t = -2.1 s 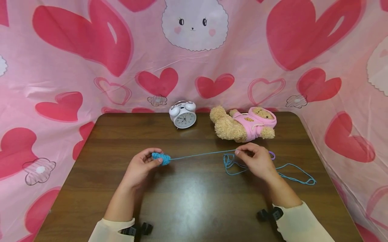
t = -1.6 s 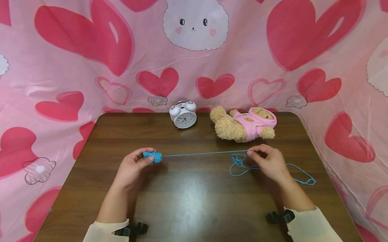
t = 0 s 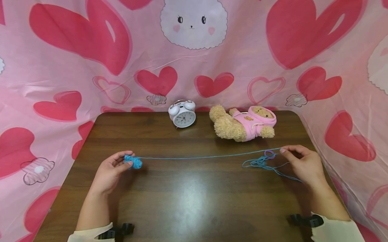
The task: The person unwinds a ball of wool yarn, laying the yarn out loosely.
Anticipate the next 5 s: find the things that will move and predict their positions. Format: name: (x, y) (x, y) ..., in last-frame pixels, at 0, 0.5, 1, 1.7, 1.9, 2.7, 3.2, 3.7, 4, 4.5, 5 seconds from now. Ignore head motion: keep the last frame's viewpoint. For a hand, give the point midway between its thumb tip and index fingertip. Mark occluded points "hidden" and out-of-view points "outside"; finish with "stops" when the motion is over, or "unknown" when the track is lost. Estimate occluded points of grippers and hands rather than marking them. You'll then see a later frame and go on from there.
blue yarn ball: (135, 162) (117, 160) (106, 162) (91, 159) (88, 159) (103, 154) (115, 151) (129, 148) (136, 147) (148, 146) (159, 146)
left hand: (130, 158) (113, 157) (101, 159) (83, 158) (79, 157) (94, 154) (106, 152) (122, 149) (129, 148) (141, 147) (153, 146)
right hand: (285, 150) (296, 154) (311, 161) (319, 170) (319, 172) (315, 172) (309, 169) (288, 162) (271, 159) (250, 154) (233, 153)

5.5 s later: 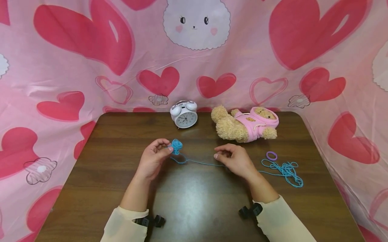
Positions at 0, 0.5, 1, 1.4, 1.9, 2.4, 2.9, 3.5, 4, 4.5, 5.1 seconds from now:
blue yarn ball: (176, 146) (187, 148) (191, 148) (188, 147) (179, 145) (169, 144) (160, 145) (150, 147) (142, 149) (132, 148) (119, 149)
left hand: (170, 147) (182, 149) (186, 149) (182, 148) (173, 146) (164, 145) (154, 146) (143, 148) (135, 149) (129, 146) (115, 146)
right hand: (216, 154) (200, 156) (194, 158) (197, 158) (204, 160) (217, 159) (231, 158) (250, 160) (268, 159) (279, 163) (300, 167)

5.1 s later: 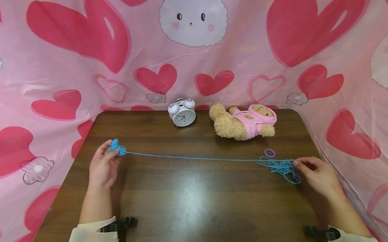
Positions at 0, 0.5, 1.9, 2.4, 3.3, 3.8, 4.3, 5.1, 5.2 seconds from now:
blue yarn ball: (117, 148) (102, 150) (105, 149) (110, 147) (122, 144) (136, 144) (149, 143) (171, 145) (173, 145)
left hand: (113, 145) (96, 147) (99, 146) (105, 145) (118, 141) (131, 140) (145, 140) (169, 142) (171, 143)
right hand: (299, 164) (314, 166) (313, 169) (311, 166) (277, 155) (255, 153) (234, 154) (202, 156) (199, 157)

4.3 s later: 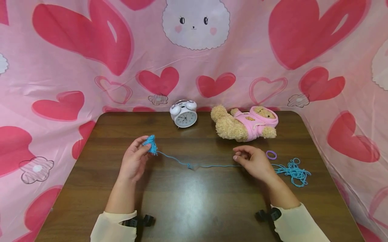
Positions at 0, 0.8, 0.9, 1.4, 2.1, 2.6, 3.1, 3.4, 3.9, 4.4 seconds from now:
blue yarn ball: (151, 145) (173, 146) (175, 146) (183, 147) (177, 145) (168, 145) (159, 146) (155, 150) (146, 149) (139, 151)
left hand: (147, 141) (171, 143) (173, 144) (181, 145) (175, 143) (166, 143) (156, 144) (151, 145) (141, 145) (133, 146)
right hand: (235, 155) (203, 158) (200, 158) (190, 158) (197, 156) (210, 156) (222, 155) (230, 154) (247, 153) (265, 154)

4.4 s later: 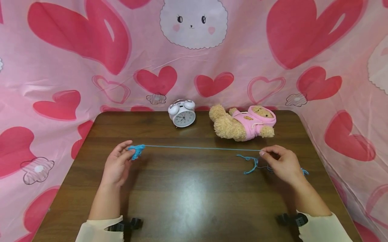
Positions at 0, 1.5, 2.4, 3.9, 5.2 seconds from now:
blue yarn ball: (137, 151) (100, 152) (88, 154) (119, 151) (158, 149)
left hand: (131, 146) (92, 151) (79, 154) (112, 150) (154, 146)
right hand: (263, 153) (312, 166) (318, 171) (293, 162) (243, 154)

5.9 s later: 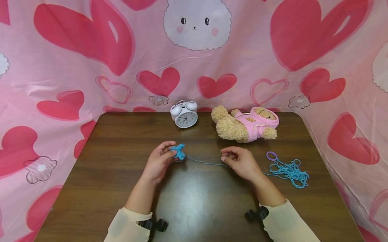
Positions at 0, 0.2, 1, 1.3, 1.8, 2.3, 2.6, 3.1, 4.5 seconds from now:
blue yarn ball: (178, 151) (183, 151) (193, 153) (191, 153) (188, 151) (185, 151) (181, 150) (178, 158) (156, 157)
left hand: (175, 148) (180, 149) (190, 150) (188, 150) (185, 149) (182, 148) (177, 148) (174, 151) (150, 149)
right hand: (222, 157) (215, 157) (197, 160) (194, 161) (194, 162) (191, 163) (197, 162) (210, 154) (256, 153)

